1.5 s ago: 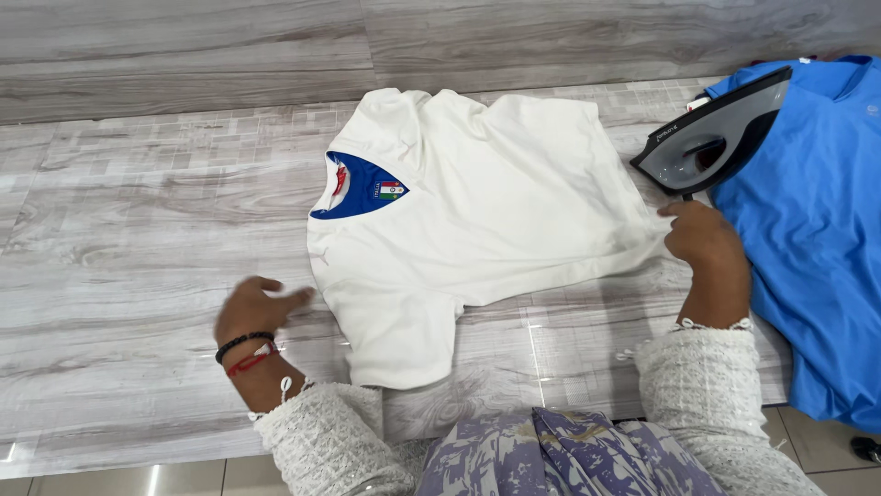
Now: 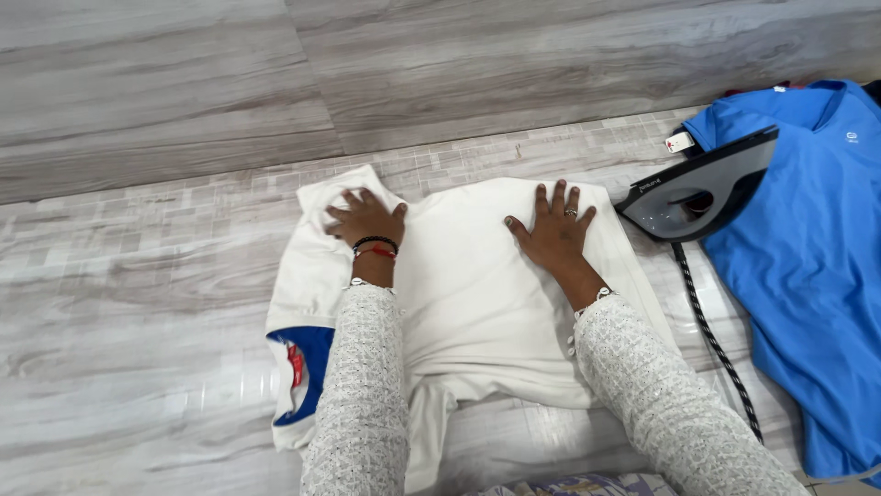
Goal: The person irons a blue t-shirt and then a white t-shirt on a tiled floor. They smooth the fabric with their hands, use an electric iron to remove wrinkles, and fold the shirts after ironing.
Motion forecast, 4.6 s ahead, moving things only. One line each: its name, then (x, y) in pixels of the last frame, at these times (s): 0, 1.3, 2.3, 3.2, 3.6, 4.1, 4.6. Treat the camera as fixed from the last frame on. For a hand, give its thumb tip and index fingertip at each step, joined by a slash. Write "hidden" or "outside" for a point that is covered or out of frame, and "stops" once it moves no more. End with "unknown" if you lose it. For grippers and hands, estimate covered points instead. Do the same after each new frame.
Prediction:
white t-shirt with blue collar: (461, 296) (447, 285) (468, 280) (485, 289) (488, 302) (486, 310) (486, 310)
gray and black electric iron: (699, 193) (699, 193) (699, 193) (699, 193) (693, 185) (430, 274) (340, 248)
left hand: (401, 207)/(361, 190) (381, 192)/(345, 169) (534, 360)/(517, 291) (469, 422)/(460, 414) (464, 393)/(443, 379) (330, 270)/(290, 248) (321, 285)/(260, 277)
right hand: (508, 220)/(543, 186) (537, 210)/(538, 204) (539, 242)/(578, 199) (664, 226)/(718, 230) (675, 187)/(723, 170) (430, 246)/(436, 210) (336, 239)/(351, 215)

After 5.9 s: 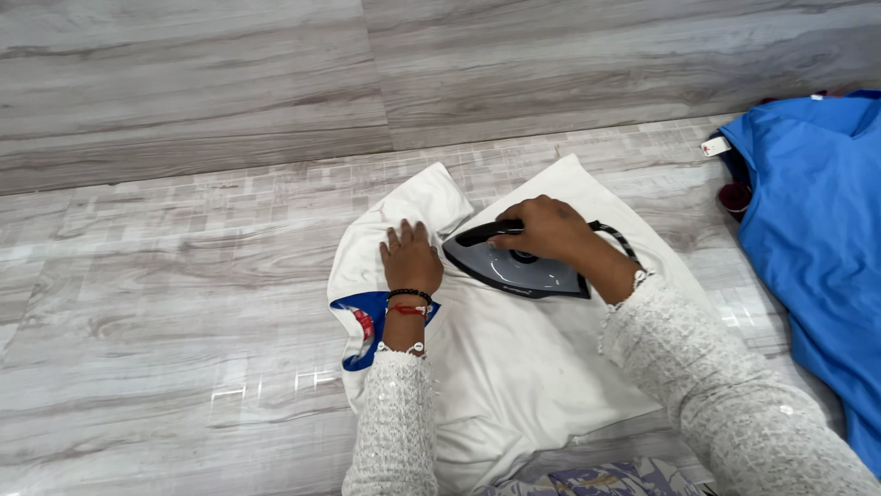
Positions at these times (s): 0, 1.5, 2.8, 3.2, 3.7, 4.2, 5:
white t-shirt with blue collar: (516, 314) (520, 281) stops
gray and black electric iron: (520, 262) (517, 264) (521, 259) (538, 211) (547, 205) (605, 184) (639, 179)
left hand: (430, 249)/(414, 223) (414, 253)/(414, 225) (427, 243)/(413, 218) (435, 242)/(416, 216) (501, 221)/(493, 190) stops
right hand: (495, 242)/(505, 220) (491, 242)/(505, 230) (509, 268)/(482, 217) (524, 203)/(518, 160) (543, 192)/(538, 153) (608, 172)/(607, 134) (649, 162)/(646, 126)

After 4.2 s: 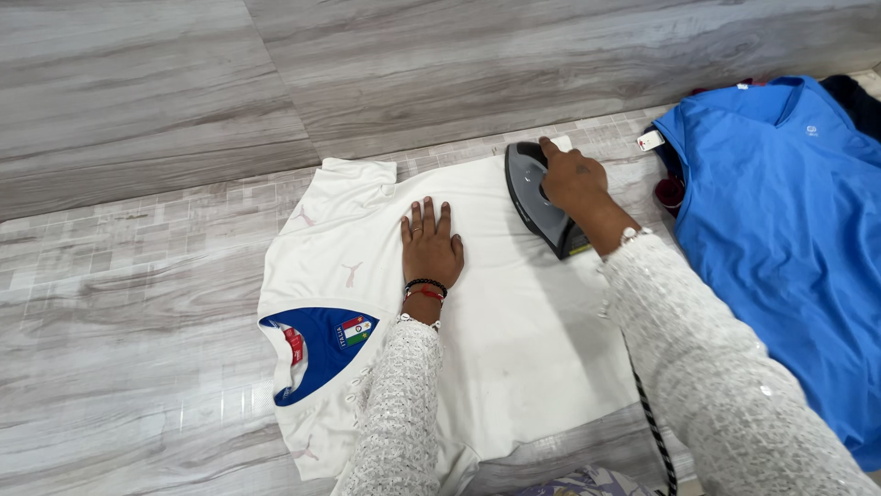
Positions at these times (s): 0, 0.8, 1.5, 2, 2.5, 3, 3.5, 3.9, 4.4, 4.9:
gray and black electric iron: (545, 200) (581, 189) (435, 347) (491, 318) (566, 283) (616, 272) (579, 274) (441, 385) (367, 396) (467, 351)
left hand: (454, 238)/(444, 206) (450, 239)/(439, 207) (362, 297)/(363, 273) (371, 292)/(358, 263) (367, 291)/(355, 262) (367, 290)/(355, 260) (322, 337)/(306, 313) (306, 408)/(282, 416) (277, 382)/(272, 388) (298, 376)/(274, 378)
right hand: (552, 179)/(548, 139) (594, 165)/(588, 127) (431, 333)/(409, 282) (486, 305)/(477, 251) (566, 266)/(565, 215) (618, 253)/(624, 203) (572, 272)/(583, 210) (423, 399)/(424, 354) (344, 409)/(354, 375) (443, 348)/(459, 332)

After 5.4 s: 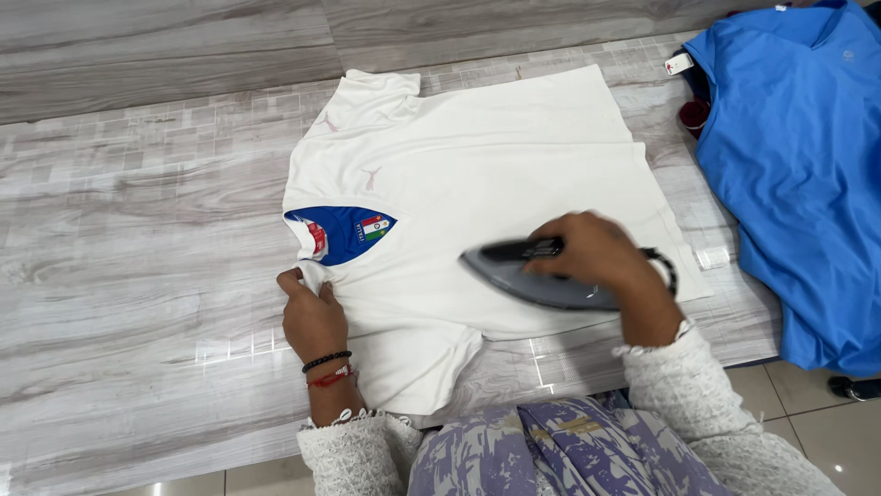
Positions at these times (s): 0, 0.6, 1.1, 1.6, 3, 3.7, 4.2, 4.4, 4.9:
white t-shirt with blue collar: (479, 209) (488, 228) stops
gray and black electric iron: (544, 276) (587, 248) (585, 286) (649, 252) (574, 299) (517, 239) (540, 168) (588, 168) (450, 167)
left hand: (325, 283)/(295, 274) (491, 250)/(485, 212) (483, 247)/(495, 217) (477, 250)/(495, 219) (444, 344)/(416, 262) (473, 333)/(457, 273) (483, 363)/(467, 302) (489, 379)/(472, 321) (410, 194)/(357, 157)
right hand: (531, 274)/(538, 246) (574, 237)/(589, 216) (576, 288)/(574, 257) (637, 249)/(638, 223) (571, 309)/(562, 277) (499, 236)/(504, 211) (522, 144)/(541, 137) (572, 140)/(598, 135) (430, 148)/(447, 128)

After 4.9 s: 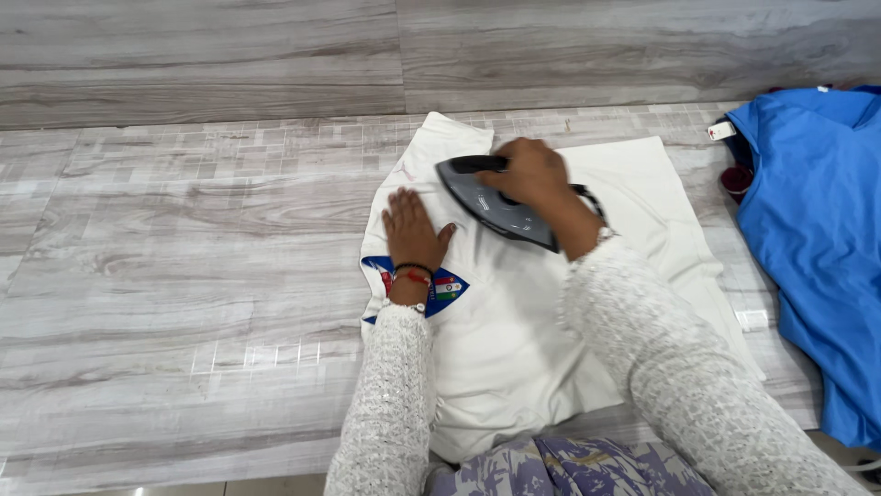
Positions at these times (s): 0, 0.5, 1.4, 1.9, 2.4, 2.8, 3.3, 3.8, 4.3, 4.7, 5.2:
white t-shirt with blue collar: (537, 282) (537, 282) (537, 282) (537, 282) (537, 282) (537, 282) (537, 282) (537, 282) (520, 190) (519, 163) (526, 197)
gray and black electric iron: (498, 201) (453, 167) (468, 146) (526, 129) (635, 119) (684, 115) (746, 103) (731, 111) stops
left hand: (455, 223)/(411, 185) (457, 238)/(409, 197) (453, 236)/(405, 203) (450, 236)/(403, 204) (446, 236)/(401, 205) (441, 237)/(398, 205) (439, 238)/(395, 206) (446, 277)/(414, 243) (440, 192)/(407, 154) (421, 170)/(408, 139) (410, 297)/(403, 285)
right hand: (482, 182)/(498, 166) (435, 157)/(453, 146) (449, 135)/(463, 119) (515, 126)/(520, 107) (628, 114)/(631, 92) (691, 117)/(705, 91) (739, 120)/(781, 117) (604, 211)/(641, 172) (559, 173)/(588, 143) (583, 149)/(589, 144) (453, 342)/(449, 326)

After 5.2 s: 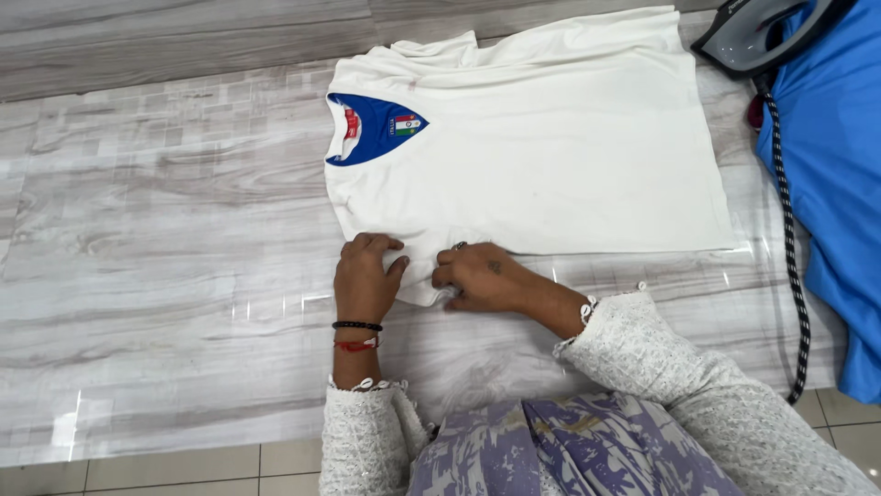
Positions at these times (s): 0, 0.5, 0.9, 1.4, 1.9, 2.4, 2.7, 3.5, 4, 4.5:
gray and black electric iron: (764, 28) (764, 28) outside (568, 133) (425, 251) (421, 271) (470, 321) (814, 53) (859, 44) (859, 44)
left hand: (404, 257)/(396, 245) (392, 251)/(379, 224) (359, 248)/(334, 233) (348, 231)/(339, 227) (357, 232)/(346, 230) (356, 228)/(346, 230) (356, 227)/(345, 228) (350, 225)/(343, 229) (354, 222)/(348, 229) (421, 243)/(425, 236)
right hand: (452, 304)/(446, 288) (615, 144)/(623, 124) (772, 24)/outside (585, 131)/(582, 82) (431, 250)/(417, 209) (439, 272)/(419, 231) (493, 315)/(455, 290) (774, 102)/(834, 75) (802, 102)/outside (668, 205)/(684, 188)

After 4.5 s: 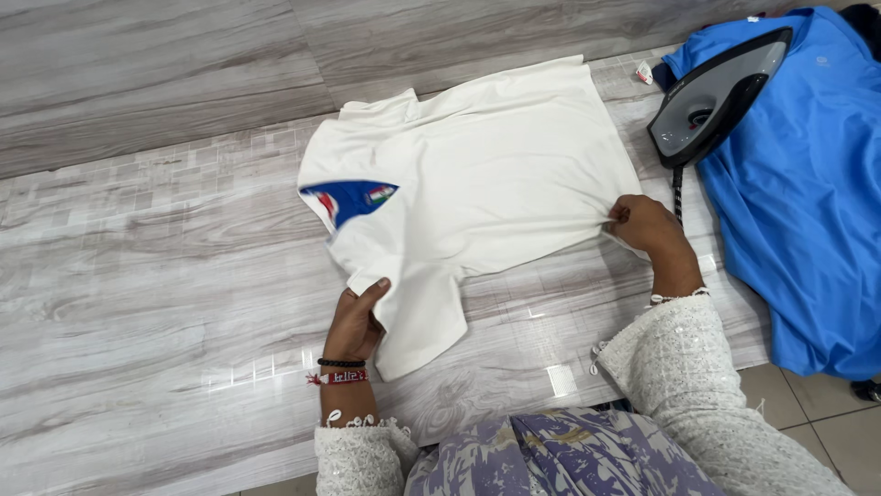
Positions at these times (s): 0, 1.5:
white t-shirt with blue collar: (468, 179) (475, 200)
left hand: (385, 281)/(388, 275) (451, 291)/(451, 277)
right hand: (604, 234)/(615, 218) (550, 163)/(571, 135)

